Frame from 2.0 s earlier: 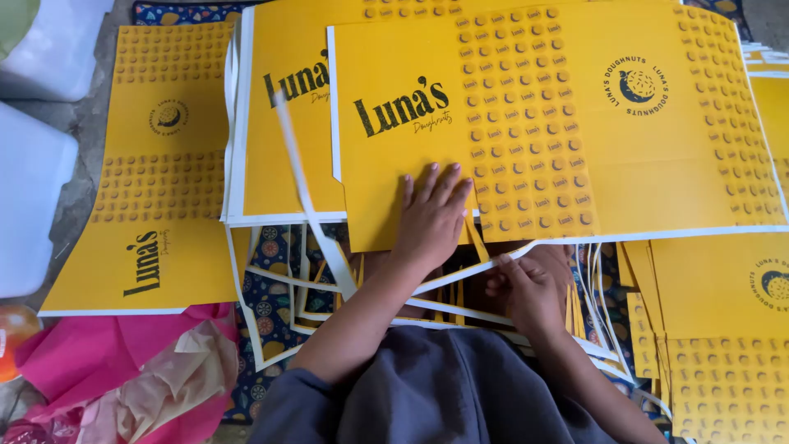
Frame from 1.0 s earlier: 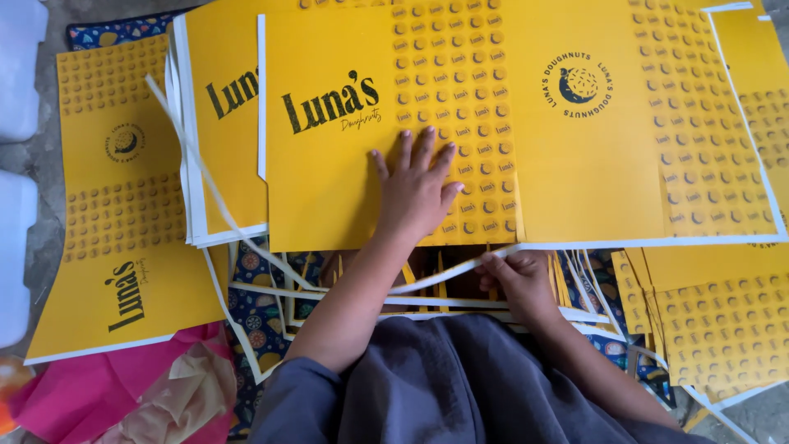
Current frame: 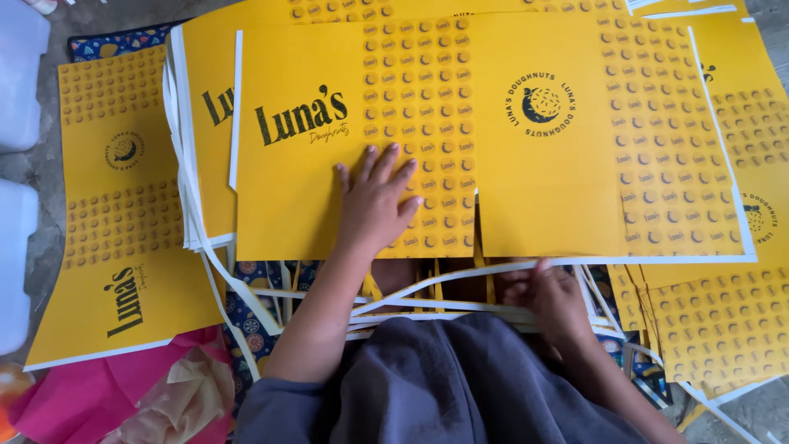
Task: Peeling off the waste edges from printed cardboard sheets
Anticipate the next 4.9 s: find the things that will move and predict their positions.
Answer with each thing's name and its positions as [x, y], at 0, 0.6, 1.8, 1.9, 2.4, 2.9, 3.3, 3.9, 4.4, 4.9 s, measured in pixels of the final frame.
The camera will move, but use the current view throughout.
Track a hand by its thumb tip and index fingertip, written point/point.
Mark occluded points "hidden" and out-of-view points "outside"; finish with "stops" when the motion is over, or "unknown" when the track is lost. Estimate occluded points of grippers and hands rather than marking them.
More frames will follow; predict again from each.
yellow printed cardboard sheet: [475, 138] [393, 139] [388, 140] [386, 143] [389, 141] [389, 138] [389, 139] [388, 142] [391, 143] [399, 142]
white cardboard edge strip: [481, 270] [417, 265] [425, 278] [421, 281] [434, 328] [440, 322] [441, 321] [441, 325] [442, 315] [460, 310]
left hand: [418, 198]/[414, 164] [449, 190]/[432, 151] [443, 197]/[431, 155] [440, 198]/[427, 159] [435, 201]/[425, 162] stops
right hand: [545, 259]/[527, 273] [526, 258]/[523, 279] [623, 279]/[613, 291] [619, 285]/[612, 296] [617, 299]/[614, 314] [614, 267]/[602, 277] [614, 257]/[603, 265] [614, 233]/[607, 240] [613, 239]/[614, 242] [635, 203]/[625, 205]

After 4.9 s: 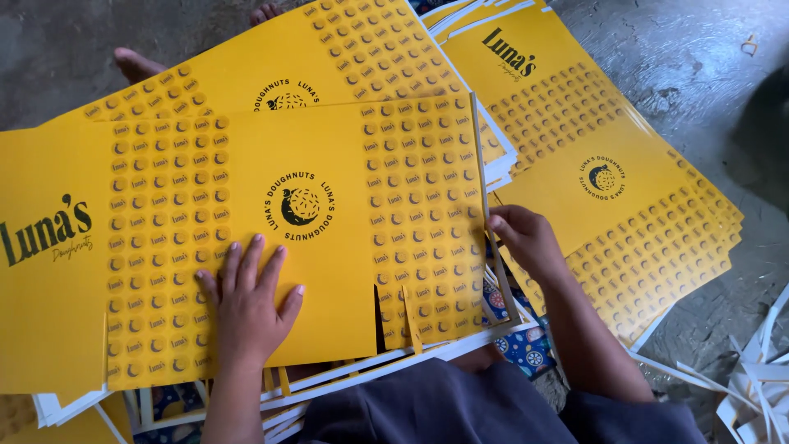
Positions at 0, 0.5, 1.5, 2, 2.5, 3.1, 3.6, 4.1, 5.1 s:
yellow printed cardboard sheet: [237, 243] [231, 251] [234, 257] [234, 244] [414, 123] [564, 138] [561, 144] [568, 148] [568, 148]
white cardboard edge strip: [382, 369] [395, 365] [410, 360] [394, 352] stops
left hand: [299, 290]/[282, 251] [298, 291]/[280, 253] [299, 289]/[280, 252] [299, 273]/[276, 236] [347, 266]/[331, 223] [343, 267]/[329, 225] [342, 267]/[328, 224] [290, 298]/[254, 256] [130, 398]/[109, 367]
right hand: [489, 219]/[486, 220] [496, 197]/[490, 198] [516, 134]/[518, 138] [495, 209]/[481, 203] [617, 231]/[621, 242] [636, 291]/[641, 297] [624, 280]/[674, 291] [527, 236]/[565, 207] [255, 316]/[226, 284]

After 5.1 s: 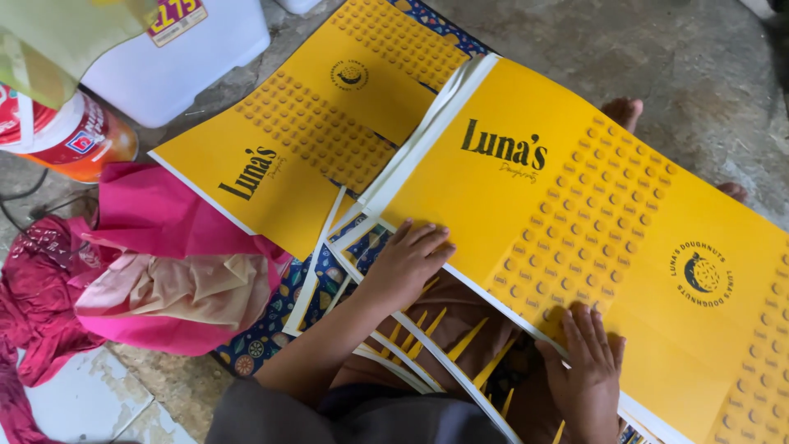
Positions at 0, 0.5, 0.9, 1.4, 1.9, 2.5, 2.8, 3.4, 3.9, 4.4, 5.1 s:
yellow printed cardboard sheet: [641, 241] [645, 242] [648, 234] [670, 293] [685, 328] [664, 296] [662, 300] [660, 300] [669, 300] [689, 306] [706, 316]
white cardboard edge strip: [536, 333] [526, 324] [562, 275] [550, 408] outside outside outside outside [655, 435] [675, 438] outside
left hand: [427, 270]/[454, 249] [419, 258]/[453, 243] [430, 225]/[400, 187] [421, 241]/[419, 209] [440, 339]/[433, 291] [440, 278]/[444, 283] [440, 212]/[440, 213] [434, 271]/[434, 262] [451, 312]/[444, 324] [452, 318]/[449, 298] [455, 336]/[442, 336]
right hand: [539, 345]/[564, 314] [554, 341]/[554, 315] [621, 330]/[618, 320] outside/[619, 411] [572, 337]/[583, 297] [574, 302]/[581, 273] [575, 304]/[582, 275] [573, 301]/[583, 273] [573, 299]/[583, 273] [584, 286]/[594, 264] [596, 279]/[604, 260]

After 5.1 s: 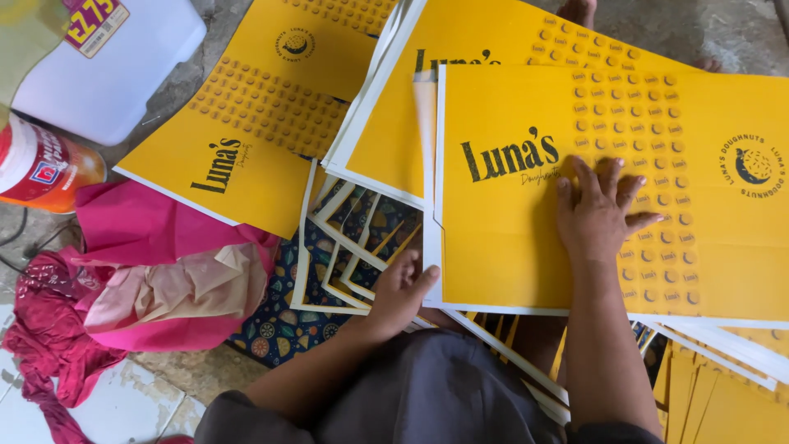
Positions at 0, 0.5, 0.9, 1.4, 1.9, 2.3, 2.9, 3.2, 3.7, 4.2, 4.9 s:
yellow printed cardboard sheet: [681, 191] [690, 197] [691, 200] [699, 213] [705, 215] [706, 221] [661, 223] [664, 226] [640, 227] [638, 239] [627, 239]
white cardboard edge strip: [666, 318] [668, 322] [666, 322] [664, 340] [674, 339] [664, 340] [603, 338] [604, 337] [594, 356] [582, 364] [543, 352]
left hand: [435, 268]/[425, 273] [424, 259]/[406, 228] [488, 235]/[496, 207] [479, 229]/[487, 215] [486, 232]/[491, 213] [488, 232]/[493, 212] [456, 217]/[454, 207] [481, 216]/[480, 192] [566, 236]/[576, 199] [571, 229]/[582, 197] [554, 223]/[571, 195]
right hand: [564, 180]/[571, 161] [584, 228]/[572, 229] [533, 286]/[505, 308] [521, 308]/[502, 320] [467, 292]/[456, 305] [485, 305]/[469, 317] [586, 340]/[570, 341] [588, 340]/[580, 341] [599, 355]/[581, 359] [587, 376]/[556, 374] [680, 419]/[653, 421]

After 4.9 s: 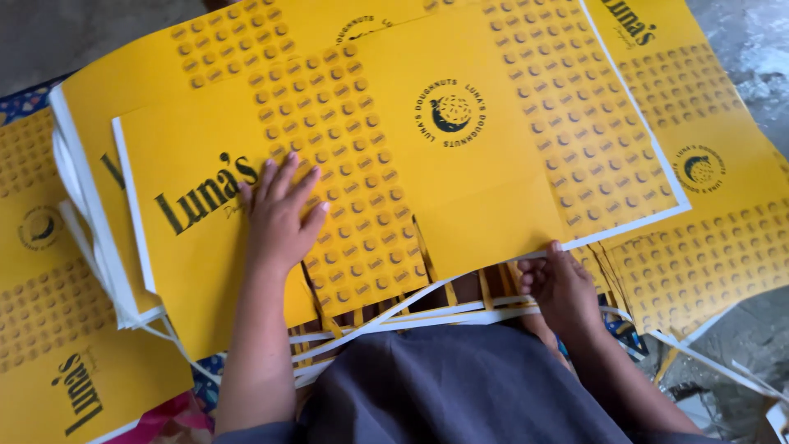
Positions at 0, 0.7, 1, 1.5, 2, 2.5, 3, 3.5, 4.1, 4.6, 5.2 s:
yellow printed cardboard sheet: [392, 160] [364, 188] [358, 189] [345, 192] [324, 165] [322, 165] [319, 167] [323, 179] [317, 182] [316, 185] [322, 189]
white cardboard edge strip: [432, 287] [418, 321] [416, 319] [408, 326] [410, 332] [413, 338] [422, 336] [422, 329] [443, 320] [454, 315] [418, 325]
left hand: [324, 205]/[318, 170] [308, 216]/[303, 187] [305, 221]/[300, 191] [409, 259]/[379, 207] [400, 233]/[356, 182] [395, 236]/[354, 185] [390, 239]/[352, 187] stops
right hand: [549, 245]/[536, 263] [572, 264]/[543, 263] [595, 256]/[581, 255] [603, 259]/[592, 264] [576, 285]/[566, 301] [597, 297]/[590, 308] [585, 238]/[574, 234] [598, 226]/[600, 229] [593, 172]/[590, 182] [617, 136]/[596, 148] [616, 105]/[604, 114]

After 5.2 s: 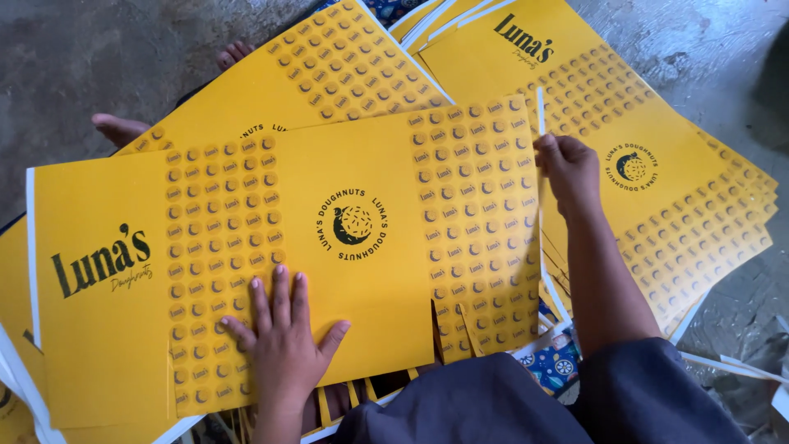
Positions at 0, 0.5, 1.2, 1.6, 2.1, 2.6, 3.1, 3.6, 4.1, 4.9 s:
yellow printed cardboard sheet: [286, 263] [287, 254] [574, 121] [573, 141] [579, 149] [579, 149] [579, 149] hidden hidden hidden
white cardboard edge strip: [401, 393] [389, 363] stops
left hand: [347, 323]/[299, 274] [354, 315]/[308, 267] [421, 291]/[401, 241] [418, 291]/[402, 242] [405, 297]/[392, 252] [262, 362]/[199, 333] [240, 383]/[169, 367] [222, 392]/[171, 378] [192, 419]/[182, 386] [199, 422]/[178, 400]
right hand: [544, 136]/[536, 145] [545, 231]/[541, 242] [685, 278]/[689, 281] [672, 296]/[692, 303] [599, 269]/[629, 253] [505, 241]/[518, 208] [290, 346]/[261, 299] [305, 336]/[268, 301] [307, 329]/[273, 295] [305, 321]/[279, 319]

